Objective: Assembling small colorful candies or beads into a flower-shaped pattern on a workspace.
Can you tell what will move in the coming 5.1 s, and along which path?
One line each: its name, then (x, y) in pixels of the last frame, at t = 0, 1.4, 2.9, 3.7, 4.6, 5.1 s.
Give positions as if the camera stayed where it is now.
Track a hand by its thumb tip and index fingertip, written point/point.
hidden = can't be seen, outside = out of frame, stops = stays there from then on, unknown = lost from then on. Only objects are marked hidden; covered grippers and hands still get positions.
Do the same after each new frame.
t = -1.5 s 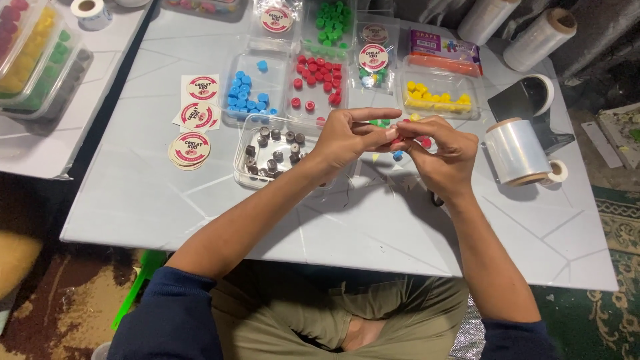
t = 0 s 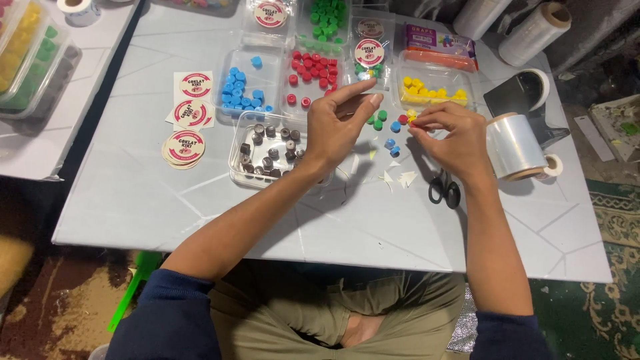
small blue candy: (390, 144) (393, 129) (391, 133) (393, 132) (394, 128) (400, 123)
left hand: (380, 99)/(376, 79) (392, 133)/(391, 105) (394, 141)/(396, 114) (401, 140)/(403, 114) (393, 134)/(389, 117) (392, 119)/(388, 106)
right hand: (409, 128)/(413, 122) (384, 134)/(395, 113) (379, 134)/(386, 116) (383, 135)/(390, 118) (391, 131)/(402, 100) (396, 125)/(398, 107)

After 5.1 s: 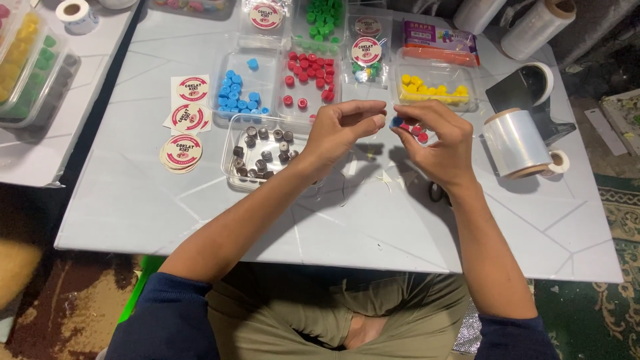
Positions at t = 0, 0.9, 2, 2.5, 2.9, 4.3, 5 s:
small blue candy: (397, 122) (405, 140) stops
left hand: (388, 119)/(385, 105) (384, 116)/(383, 100) (387, 136)/(392, 111) (390, 139)/(393, 107) (390, 139)/(392, 111) (383, 116)/(383, 97) (384, 129)/(385, 105)
right hand: (393, 125)/(394, 106) (426, 157)/(424, 143) (381, 139)/(386, 127) (382, 134)/(382, 122) (384, 134)/(384, 117) (395, 130)/(401, 118) (380, 132)/(383, 122)

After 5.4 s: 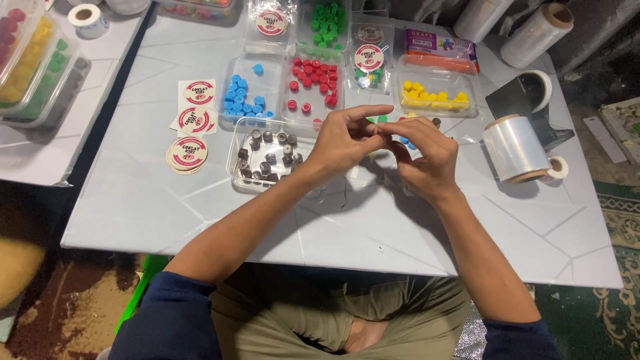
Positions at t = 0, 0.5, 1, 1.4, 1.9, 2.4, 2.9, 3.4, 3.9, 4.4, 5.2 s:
left hand: (385, 142)/(394, 110) (390, 140)/(395, 107) (395, 143)/(396, 113) (395, 144)/(398, 113) (397, 140)/(397, 110) (397, 144)/(399, 114) (389, 141)/(394, 115) (387, 115)/(390, 98) (384, 112)/(386, 94) (385, 114)/(385, 96) (391, 133)/(391, 106)
right hand: (383, 137)/(378, 129) (379, 134)/(386, 115) (379, 137)/(386, 123) (378, 138)/(386, 121) (378, 136)/(385, 110) (375, 143)/(386, 115) (384, 138)/(384, 128) (419, 116)/(418, 109) (395, 134)/(395, 131) (385, 124)/(379, 120) (378, 132)/(383, 118)

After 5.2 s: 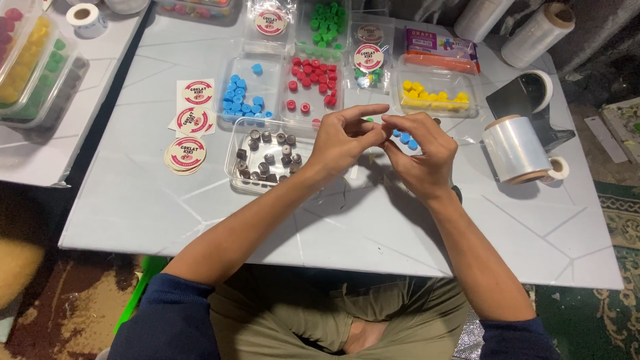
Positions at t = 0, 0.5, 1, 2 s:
left hand: (390, 135)/(389, 108) (390, 140)/(395, 113) (389, 135)/(389, 112) (369, 109)/(369, 88)

